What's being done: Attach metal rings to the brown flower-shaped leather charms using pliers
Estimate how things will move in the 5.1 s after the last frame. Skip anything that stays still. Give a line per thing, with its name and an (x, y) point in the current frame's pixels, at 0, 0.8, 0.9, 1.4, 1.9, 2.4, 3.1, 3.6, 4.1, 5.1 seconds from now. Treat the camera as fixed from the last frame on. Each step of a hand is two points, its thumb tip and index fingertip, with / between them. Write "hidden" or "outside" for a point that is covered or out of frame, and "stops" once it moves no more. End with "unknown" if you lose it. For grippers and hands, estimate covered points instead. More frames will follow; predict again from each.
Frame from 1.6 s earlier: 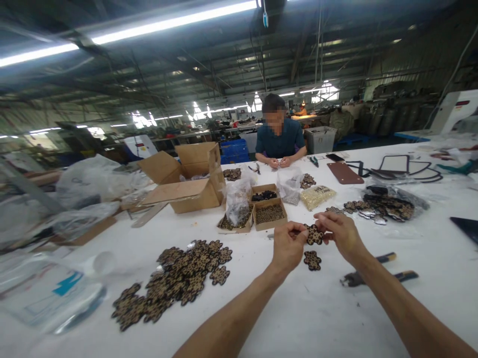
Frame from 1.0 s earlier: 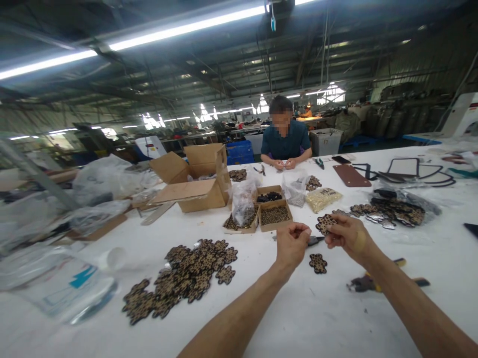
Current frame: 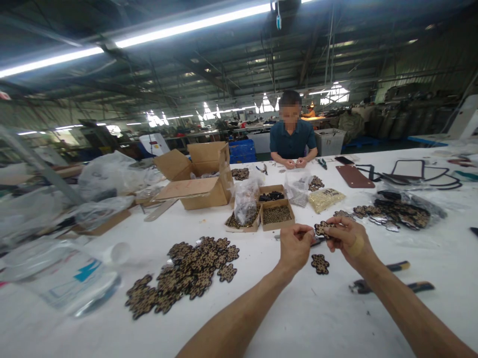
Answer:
brown flower-shaped leather charm: (323, 230) (321, 233) (320, 233) (321, 234) (318, 236) (322, 247) (319, 251) (319, 254) (326, 238) (318, 253)
left hand: (315, 232)/(315, 231) (313, 233)/(315, 232) (313, 232)/(314, 231) (316, 234)/(313, 231) (316, 233)/(312, 230) (322, 238)/(317, 235) (323, 243)/(323, 245) (323, 244)/(326, 247) (325, 242)/(320, 245) (326, 244)/(326, 246)
right hand: (325, 227)/(329, 223) (322, 228)/(328, 225) (322, 229)/(328, 225) (322, 229)/(328, 226) (321, 234)/(326, 235) (321, 239)/(322, 243) (331, 244)/(336, 249) (328, 243)/(332, 248) (332, 235)/(335, 239) (334, 244)/(338, 248)

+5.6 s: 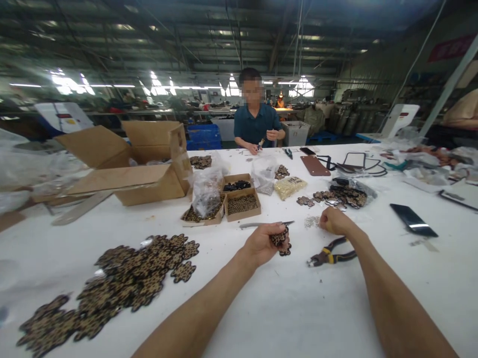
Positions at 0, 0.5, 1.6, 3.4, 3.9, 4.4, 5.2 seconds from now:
brown flower-shaped leather charm: (279, 238) (278, 241) (279, 242) (261, 235) (255, 227) (263, 222) (260, 219)
yellow and black pliers: (329, 257) (329, 257) (329, 257) (328, 244) (295, 215) (293, 227) (290, 227)
left hand: (286, 229)/(283, 232) (284, 232)/(281, 234) (285, 233)/(283, 233) (268, 224)/(265, 226) (263, 216)/(262, 217) (270, 214)/(269, 216) (269, 217)/(270, 218)

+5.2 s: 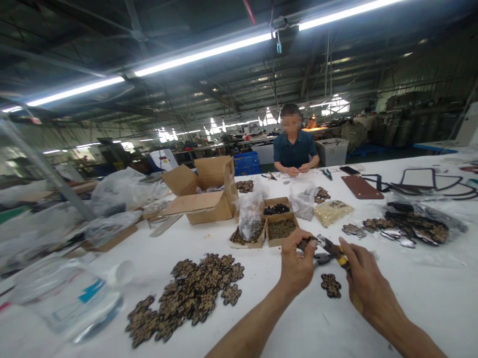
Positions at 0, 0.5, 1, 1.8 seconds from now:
left hand: (315, 243)/(317, 244) (320, 246)/(322, 249) (321, 249)/(324, 249) (323, 250)/(326, 252)
right hand: (357, 275)/(343, 239) (362, 272)/(347, 238) (365, 270)/(348, 238) (365, 265)/(350, 243)

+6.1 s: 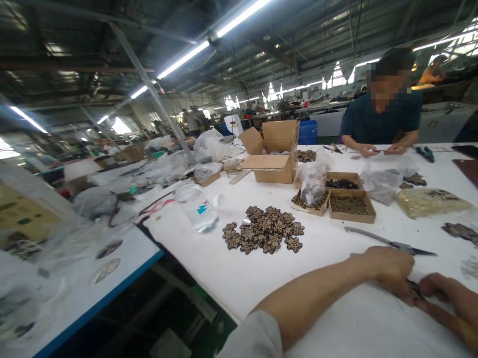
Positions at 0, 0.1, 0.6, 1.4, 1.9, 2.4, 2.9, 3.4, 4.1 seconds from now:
brown flower-shaped leather charm: hidden hidden (422, 245) (417, 242) (417, 244) (426, 282) stops
yellow and black pliers: (418, 295) (424, 295) outside stops
grey needle-nose pliers: (402, 248) (402, 248) (402, 248) (402, 248) (402, 248) (402, 248) (414, 231) (405, 233) (464, 239)
left hand: (418, 306)/(411, 281) (420, 304)/(414, 281) (438, 250)/(430, 252) (433, 242)/(425, 246) (434, 246)/(428, 234) (431, 248)/(431, 251) (408, 244)/(411, 243) (384, 234)/(387, 228) (422, 224)/(421, 223)
right hand: (421, 301)/(423, 290) (420, 299)/(419, 285) outside outside (461, 252)/(458, 258) (448, 251)/(446, 258) (446, 248)/(443, 253) (432, 252)/(432, 259) (423, 259)/(420, 233)

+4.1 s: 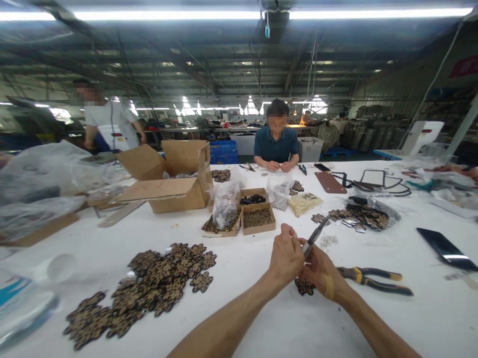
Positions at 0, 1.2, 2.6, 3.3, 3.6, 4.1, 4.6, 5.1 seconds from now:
grey needle-nose pliers: (311, 242) (299, 252) (294, 257) (296, 259) (294, 260) (301, 258) (299, 263) (299, 262)
small metal ring: hidden (282, 228) (285, 227) (287, 227) (286, 230) (287, 228) (287, 228) (292, 230)
left hand: (295, 236)/(295, 235) (284, 223)/(281, 224) (287, 228)/(287, 229) (287, 229)/(288, 230) (287, 229)/(288, 230) (288, 230)/(288, 231) (287, 230)/(288, 231) (290, 232)/(293, 232)
right hand: (298, 267)/(297, 243) (322, 299)/(292, 261) (313, 299)/(288, 271) (307, 290)/(289, 265) (309, 296)/(287, 263) (306, 285)/(291, 262) (308, 296)/(289, 266) (309, 294)/(290, 266)

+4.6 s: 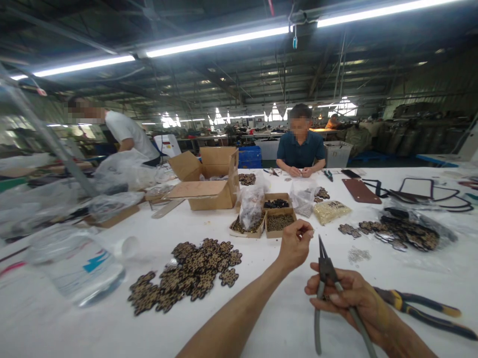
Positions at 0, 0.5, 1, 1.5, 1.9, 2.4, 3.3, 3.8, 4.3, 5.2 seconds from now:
grey needle-nose pliers: (326, 267) (326, 267) (327, 266) (327, 267) (327, 268) (328, 267) (326, 269) (327, 268) (328, 268) (329, 247)
small metal ring: (313, 232) (318, 234) (319, 234) (321, 234) (320, 235) (321, 234) (322, 239) (322, 238) (323, 236) hidden
left hand: (313, 233)/(314, 234) (316, 235)/(319, 236) (317, 235)/(321, 238) (318, 236)/(321, 240) (318, 238)/(320, 241) (319, 237)/(321, 239) (323, 236)/(324, 237) (321, 231)/(324, 237) (319, 232)/(323, 232) (327, 222)/(326, 222)
right hand: (336, 302)/(315, 269) (337, 301)/(316, 269) (337, 300)/(316, 269) (336, 301)/(316, 269) (337, 302)/(316, 270) (337, 301)/(317, 271) (335, 302)/(315, 272) (336, 301)/(316, 271) (330, 297)/(315, 270) (331, 273)/(319, 248)

